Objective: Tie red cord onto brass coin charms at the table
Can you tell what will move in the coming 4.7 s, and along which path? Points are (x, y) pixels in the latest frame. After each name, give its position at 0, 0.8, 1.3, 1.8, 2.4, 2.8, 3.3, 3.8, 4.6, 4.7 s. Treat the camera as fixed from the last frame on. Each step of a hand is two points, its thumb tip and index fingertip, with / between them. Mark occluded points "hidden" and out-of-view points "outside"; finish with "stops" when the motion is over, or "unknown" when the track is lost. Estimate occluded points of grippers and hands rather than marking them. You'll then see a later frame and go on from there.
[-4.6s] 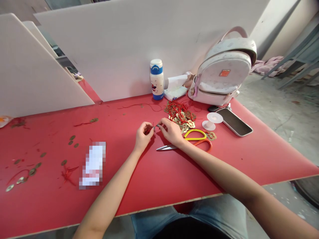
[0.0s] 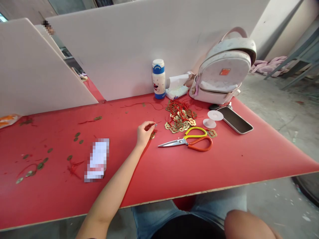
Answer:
brass coin charm with red cord: (153, 133) (153, 133) (153, 134) (153, 134) (161, 130) (160, 130) (160, 129) (163, 128) stops
left hand: (155, 125)/(155, 125) (156, 125)/(156, 125) (155, 125)/(156, 125) (157, 126)/(157, 125) (161, 128)/(161, 129) (161, 127)/(160, 130) (160, 126)/(159, 130) (161, 126)/(162, 129) stops

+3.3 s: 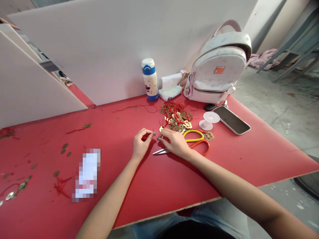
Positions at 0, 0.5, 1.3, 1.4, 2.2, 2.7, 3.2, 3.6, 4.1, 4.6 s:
left hand: (154, 133)/(154, 137) (155, 133)/(156, 136) (157, 135)/(157, 136) (157, 135)/(157, 136) (159, 137)/(158, 139) (159, 138)/(159, 140) (158, 138)/(159, 139) stops
right hand: (160, 139)/(160, 140) (164, 132)/(162, 133) (161, 134)/(160, 134) (162, 134)/(160, 134) (160, 137)/(159, 138) (162, 135)/(161, 136) (161, 135)/(162, 136) (162, 134)/(162, 135) (162, 135)/(160, 136) (165, 134)/(160, 133)

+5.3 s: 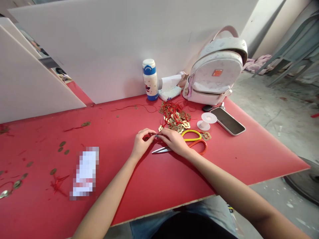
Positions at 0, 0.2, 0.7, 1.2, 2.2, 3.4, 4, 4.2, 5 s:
left hand: (155, 135)/(157, 135) (155, 135)/(156, 135) (155, 135)/(158, 136) (154, 136)/(159, 137) (155, 135)/(154, 143) (155, 136)/(151, 144) (157, 136)/(153, 146) (157, 136)/(154, 146) (157, 135)/(158, 145)
right hand: (159, 136)/(158, 138) (160, 136)/(158, 138) (161, 137)/(162, 140) (162, 141)/(164, 144) (159, 137)/(160, 140) (158, 138)/(158, 141) (157, 136)/(160, 141) (157, 136)/(159, 139) (161, 132)/(163, 140)

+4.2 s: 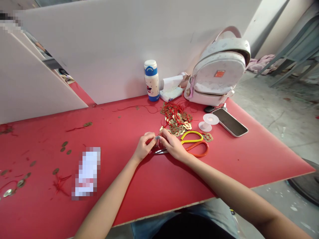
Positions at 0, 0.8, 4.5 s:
long red cord: (136, 106) (136, 106) (147, 136)
right hand: (159, 137)/(161, 140) (162, 133)/(165, 141) (162, 145)/(161, 145)

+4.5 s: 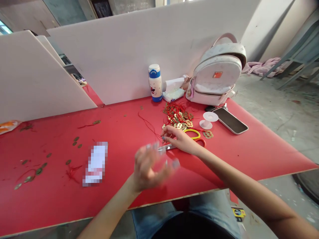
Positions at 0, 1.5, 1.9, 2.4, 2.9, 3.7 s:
long red cord: (150, 126) (153, 116) (152, 115) (147, 137) (143, 135) (151, 123)
right hand: (163, 138)/(163, 138) (165, 70)/(163, 78) (186, 51)/(188, 52) (157, 139)/(156, 129) (173, 146)/(177, 154) unknown

